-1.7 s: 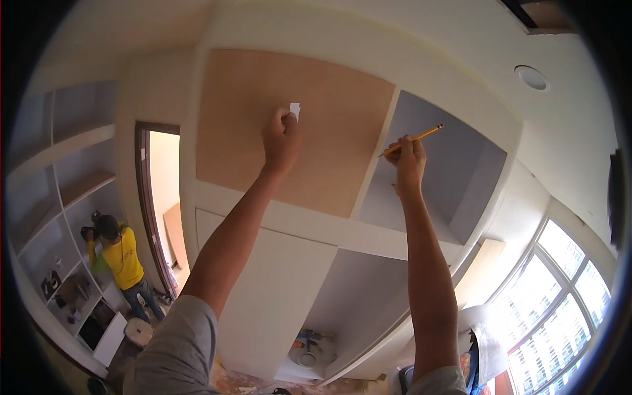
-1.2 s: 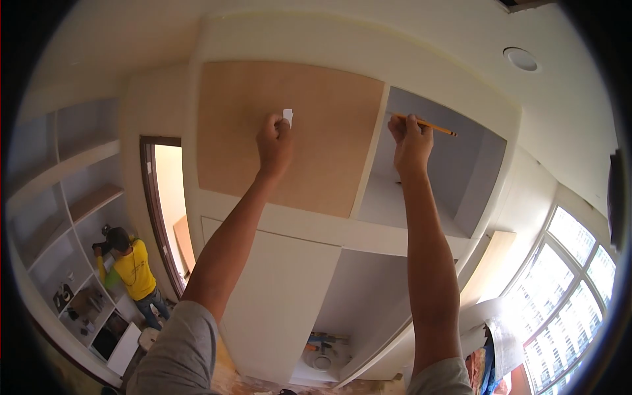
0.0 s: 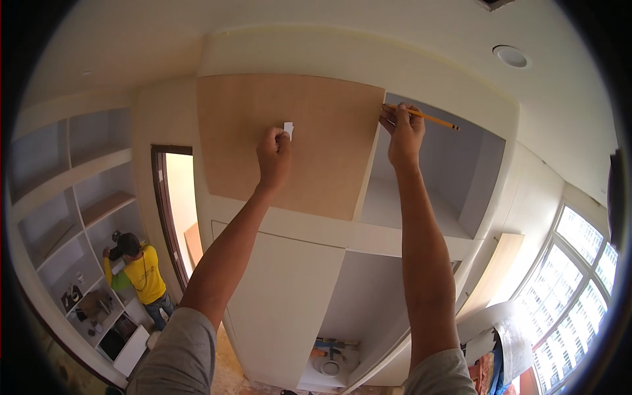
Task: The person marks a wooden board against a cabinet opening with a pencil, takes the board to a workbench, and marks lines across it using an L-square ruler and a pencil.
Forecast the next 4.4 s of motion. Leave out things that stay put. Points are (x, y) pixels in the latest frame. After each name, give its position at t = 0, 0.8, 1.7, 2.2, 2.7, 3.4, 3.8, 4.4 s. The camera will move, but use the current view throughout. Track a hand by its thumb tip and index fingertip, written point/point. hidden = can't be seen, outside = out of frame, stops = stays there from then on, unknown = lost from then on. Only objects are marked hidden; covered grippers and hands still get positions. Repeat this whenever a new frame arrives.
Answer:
brown wooden board: (290, 144) (289, 144) (288, 145) (288, 145) (287, 145) (284, 145) (284, 150) (279, 150)
yellow pencil: (422, 116) (422, 118) (424, 112) (425, 112) (423, 118) (429, 117) (389, 144) (386, 140)
small white scrap piece: (288, 128) (287, 129) (288, 131) (288, 131) (287, 132) (286, 133) (286, 134) (185, 131)
left hand: (285, 131)/(286, 135) (284, 132)/(285, 135) (284, 134)/(284, 137) (284, 134)/(284, 138) (283, 134)/(283, 138) (283, 139)/(283, 142) (283, 137)/(282, 138) (189, 135)/(190, 134)
right hand: (402, 103)/(399, 102) (403, 104)/(398, 104) (402, 100)/(397, 100) (404, 98)/(398, 99) (401, 107)/(396, 109) (412, 112)/(402, 110) (368, 138)/(366, 154) (365, 139)/(369, 158)

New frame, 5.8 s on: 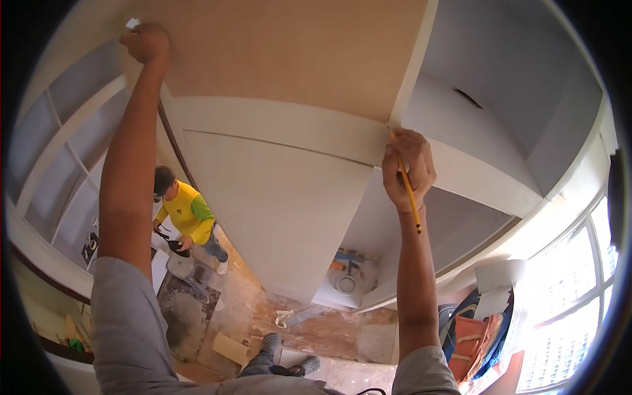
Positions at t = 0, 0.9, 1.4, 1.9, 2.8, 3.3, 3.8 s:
brown wooden board: (288, 41) (293, 47) (293, 47) (293, 46) hidden hidden (326, 292)
yellow pencil: (406, 181) (392, 177) (392, 177) (406, 178) hidden hidden (522, 336)

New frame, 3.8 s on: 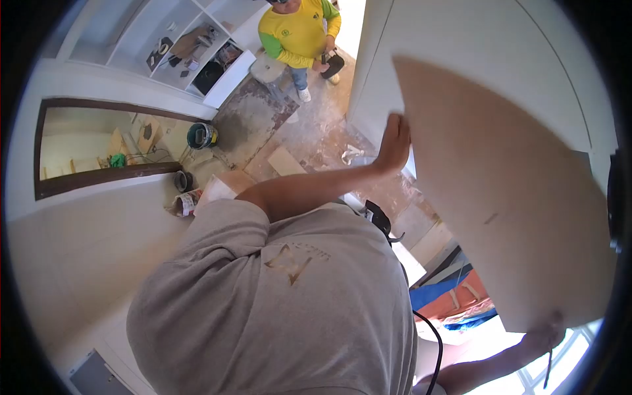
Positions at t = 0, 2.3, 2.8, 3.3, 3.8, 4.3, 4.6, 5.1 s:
brown wooden board: (504, 207) (368, 242) (360, 238) (351, 232) (348, 231) (339, 227) (328, 224) (310, 226)
yellow pencil: (549, 363) (364, 253) (370, 257) (372, 243) (366, 243) (345, 245) (331, 245) (309, 246)
small white scrap piece: hidden hidden hidden hidden (291, 137) (259, 121) (282, 141) (330, 170)
left hand: (406, 119)/(407, 124) (451, 102)/(474, 110) (456, 127)/(467, 124) (397, 145)/(413, 136) (292, 134)/(291, 133) (262, 119)/(262, 118) (284, 135)/(283, 136) (334, 162)/(336, 163)
right hand: (556, 311)/(560, 300) (366, 251)/(361, 257) (369, 251)/(367, 256) (365, 242)/(368, 248) (362, 238)/(363, 244) (362, 231)/(362, 237) (341, 225)/(343, 231) (309, 238)/(313, 244)

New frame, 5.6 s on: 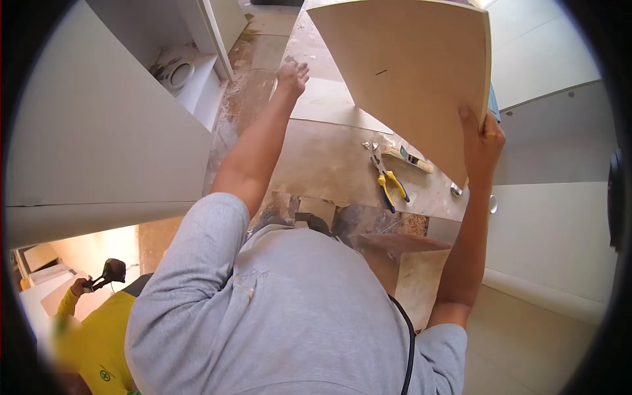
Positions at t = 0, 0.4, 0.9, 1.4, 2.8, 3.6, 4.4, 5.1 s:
brown wooden board: (410, 79) (425, 91) (285, 161) (295, 159) (291, 156) stops
yellow pencil: (489, 108) (513, 160) (363, 148) (356, 139) (416, 175) (436, 219) (424, 184) (402, 167)
small white scrap piece: (290, 60) (309, 47) (193, 152) (209, 148) hidden (402, 175) stops
yellow-handled pliers: (388, 183) (388, 183) (388, 183) (388, 183) (431, 176) stops
left hand: (291, 60)/(296, 61) (314, 48)/(315, 47) (196, 150)/(198, 149) (210, 148)/(210, 148) (398, 179)/(397, 177) (402, 176)/(403, 171) (437, 189)/(431, 188) (406, 181)/(416, 170)
right hand: (462, 102)/(468, 108) (488, 125)/(486, 130) (356, 143)/(353, 156) (357, 139)/(366, 150) (428, 179)/(436, 172) (440, 215)/(441, 213) (468, 201)/(467, 197) (490, 212)/(484, 211)

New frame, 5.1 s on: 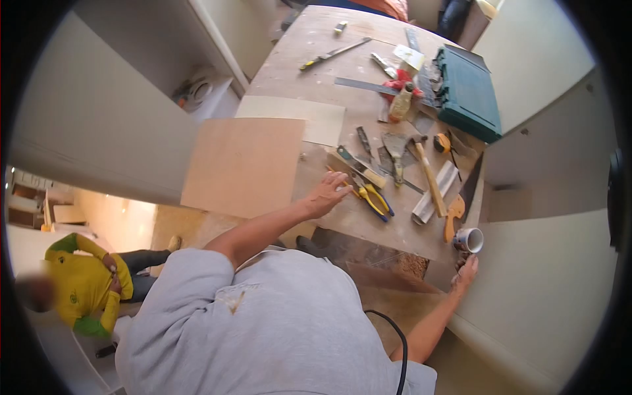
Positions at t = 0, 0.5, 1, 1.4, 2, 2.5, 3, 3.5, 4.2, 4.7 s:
white patterned mug: (469, 240) (496, 246) (390, 378) outside hidden hidden outside (488, 245) (470, 239) (470, 239)
left hand: (337, 195)/(349, 184) (306, 203)/(310, 186) (289, 213)/(290, 198) (268, 214)/(269, 200) (275, 214)/(276, 202) (277, 212)/(277, 200) (275, 215)/(277, 203) (266, 215)/(268, 204) (268, 203)/(267, 193) (295, 151)/(282, 135)
right hand: (473, 251)/(468, 249) (510, 269)/(499, 271) outside/(446, 378) outside unknown

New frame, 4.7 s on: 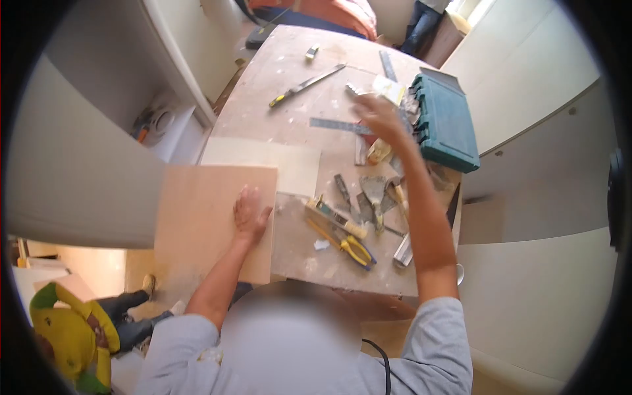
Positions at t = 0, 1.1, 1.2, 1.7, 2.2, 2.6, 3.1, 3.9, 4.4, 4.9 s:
metal L-square ruler: (355, 128) (420, 124) (424, 126) (417, 149) (260, 296) (240, 289) (247, 288) (243, 298) stops
left hand: (270, 206)/(255, 187) (271, 204)/(255, 187) (271, 206)/(255, 188) (272, 208)/(257, 189) (258, 235)/(252, 215) (254, 246)/(251, 226) (254, 246)/(251, 232) (272, 248)/(269, 232) (273, 246)/(269, 229) (274, 246)/(268, 225)
right hand: (355, 106)/(358, 99) (448, 74)/(442, 75) (455, 65)/(449, 67) (550, 90)/(536, 77) (251, 305)/(245, 301) (200, 312)/(196, 309) (232, 306)/(234, 287) (263, 304)/(266, 304) (269, 298)/(273, 287) (267, 298)/(274, 285)

